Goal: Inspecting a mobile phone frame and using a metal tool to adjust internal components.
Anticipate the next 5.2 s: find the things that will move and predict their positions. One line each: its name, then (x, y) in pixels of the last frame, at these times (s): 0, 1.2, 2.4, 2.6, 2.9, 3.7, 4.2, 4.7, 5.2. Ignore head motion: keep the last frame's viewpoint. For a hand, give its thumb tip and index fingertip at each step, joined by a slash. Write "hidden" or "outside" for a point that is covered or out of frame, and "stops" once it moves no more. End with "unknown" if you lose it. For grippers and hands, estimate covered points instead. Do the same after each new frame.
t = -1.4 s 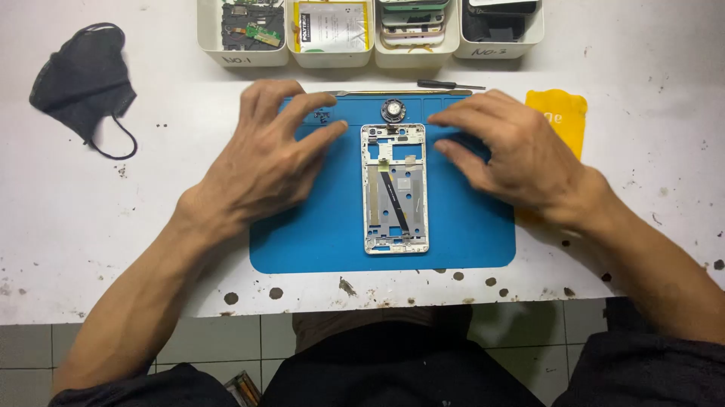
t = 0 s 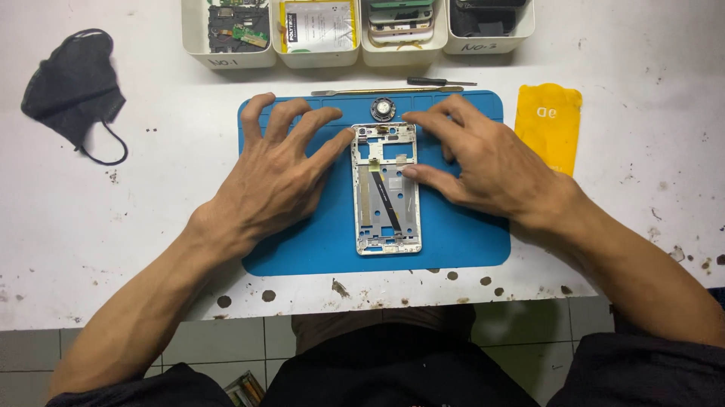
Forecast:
white phone frame: (386, 189) (390, 214) (380, 191) (379, 180) (384, 192) (374, 169) (383, 173) (385, 165) (390, 162)
left hand: (333, 162)/(349, 131) (349, 223)/(353, 123) (340, 174)/(341, 89) (359, 206)/(350, 96) (362, 220)/(361, 104) (352, 166)/(343, 94) (326, 133)/(319, 141) (394, 263)/(327, 99) (385, 247)/(339, 103)
right hand: (410, 178)/(407, 114) (443, 289)/(419, 112) (418, 273)/(432, 93) (418, 269)/(432, 88) (428, 219)/(426, 110) (407, 195)/(393, 161) (417, 191)/(403, 164) (416, 189)/(404, 161) (418, 188)/(401, 157)

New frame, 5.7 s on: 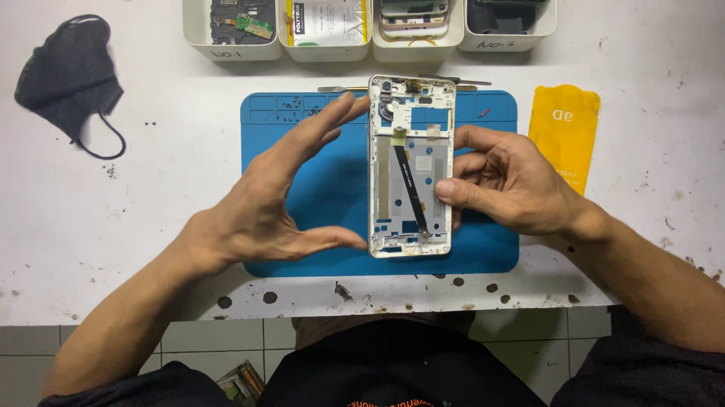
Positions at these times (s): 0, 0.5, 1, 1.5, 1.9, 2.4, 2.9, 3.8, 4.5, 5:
white phone frame: (411, 168) (400, 215) (396, 196) (393, 224) (390, 240) (386, 249) (383, 228) (389, 227) (387, 204) (376, 167)
left hand: (360, 252)/(341, 103) (346, 205)/(326, 83) (347, 173)/(338, 90) (365, 219)/(384, 140) (366, 227)/(394, 148) (364, 229)/(399, 158) (356, 214)/(384, 145) (362, 213)/(388, 150) (361, 194)/(375, 135) (346, 163)/(348, 114)
right hand: (442, 193)/(421, 155) (433, 226)/(409, 202) (430, 217)/(411, 189) (430, 240)/(416, 123) (442, 206)/(426, 158) (445, 234)/(417, 164) (475, 141)/(499, 160) (442, 172)/(425, 144) (430, 192)/(431, 121) (408, 276)/(445, 225)

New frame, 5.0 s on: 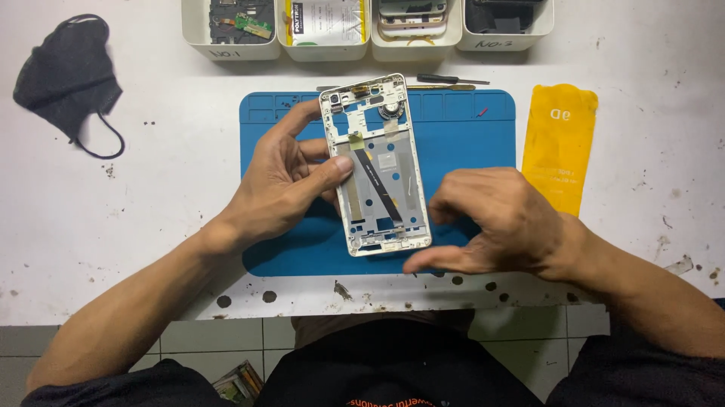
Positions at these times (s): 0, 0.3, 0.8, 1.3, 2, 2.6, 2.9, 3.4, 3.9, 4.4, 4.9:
white phone frame: (376, 167) (376, 169) (383, 179) (381, 200) (381, 200) (415, 160) (405, 145) (405, 166) (410, 169) (399, 161) (401, 184)
left hand: (346, 163)/(348, 115) (346, 165)/(349, 117) (356, 173)/(359, 116) (359, 206)/(358, 103) (332, 147)/(342, 122) (306, 122)/(319, 92) (343, 154)/(338, 131) (354, 179)/(367, 163) (326, 183)/(369, 160) (350, 182)/(344, 94) (360, 236)/(353, 119)
right hand: (408, 275)/(445, 225) (413, 259)/(418, 227) (415, 210)/(425, 224) (410, 225)/(418, 240) (403, 291)/(386, 187) (500, 204)/(426, 218) (534, 151)/(436, 180) (437, 201)/(426, 135) (472, 166)/(436, 118) (464, 180)/(433, 117) (428, 241)/(430, 114)

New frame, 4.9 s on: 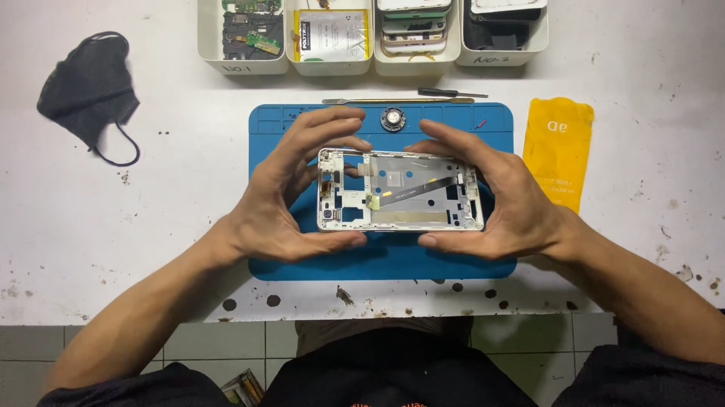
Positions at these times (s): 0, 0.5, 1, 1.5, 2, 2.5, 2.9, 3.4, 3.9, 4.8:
white phone frame: (400, 191) (395, 204) (394, 200) (384, 190) (387, 206) (381, 192) (407, 174) (414, 146) (411, 172) (396, 202)
left hand: (361, 241)/(354, 129) (386, 248)/(381, 154) (380, 242)/(376, 149) (359, 233)/(349, 136) (355, 246)/(350, 144) (358, 235)/(347, 136) (345, 229)/(325, 115) (339, 192)/(300, 88) (314, 166)/(320, 124) (387, 248)/(376, 142)
right hand: (426, 246)/(427, 124) (404, 252)/(412, 138) (405, 245)/(416, 136) (444, 246)/(440, 121) (477, 236)/(447, 142) (431, 255)/(428, 133) (465, 223)/(461, 102) (461, 203)/(481, 80) (465, 222)/(472, 93) (400, 247)/(416, 132)

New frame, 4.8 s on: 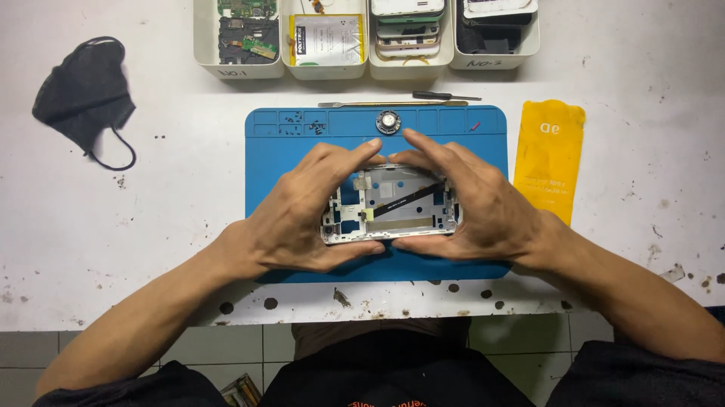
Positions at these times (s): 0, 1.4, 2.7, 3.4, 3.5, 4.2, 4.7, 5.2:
white phone frame: (391, 203) (411, 150) (399, 186) (396, 188) (390, 191) (394, 184) (394, 186) (390, 190)
left hand: (383, 249)/(371, 145) (332, 190)/(298, 90) (290, 124)/(288, 163) (324, 166)/(330, 128) (359, 251)/(355, 134) (334, 228)/(342, 139) (350, 236)/(365, 161) (361, 236)/(371, 175)
right hand: (396, 249)/(411, 134) (449, 203)/(486, 86) (445, 225)/(467, 111) (437, 227)/(454, 114) (435, 231)/(451, 115) (439, 224)/(453, 108) (435, 227)/(455, 112) (432, 231)/(445, 123)

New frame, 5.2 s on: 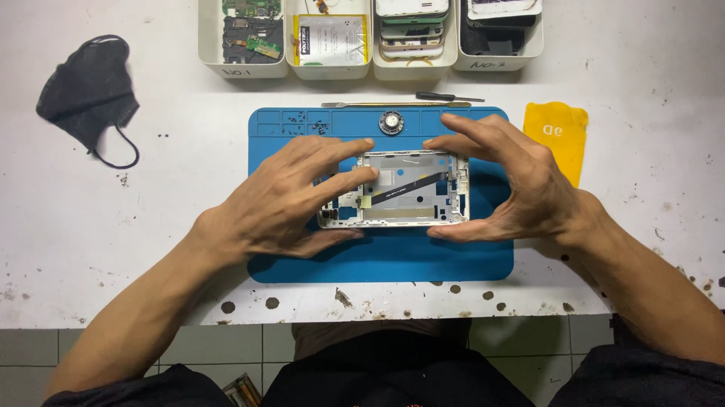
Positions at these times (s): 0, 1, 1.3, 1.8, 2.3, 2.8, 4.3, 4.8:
white phone frame: (393, 190) (399, 194) (393, 193) (398, 186) (401, 182) (395, 179) (395, 216) (396, 219)
left hand: (363, 236)/(374, 175) (345, 185)/(365, 174) (338, 175)/(356, 162) (332, 156)/(351, 146) (324, 154)/(340, 138) (321, 149)/(337, 135) (365, 219)/(387, 218) (365, 219)/(387, 220)
right hand: (435, 232)/(449, 124) (434, 201)/(434, 209) (437, 196)/(422, 183) (443, 178)/(425, 147) (448, 168)/(429, 140) (459, 161)/(433, 137) (410, 218)/(404, 216) (413, 216)/(400, 216)

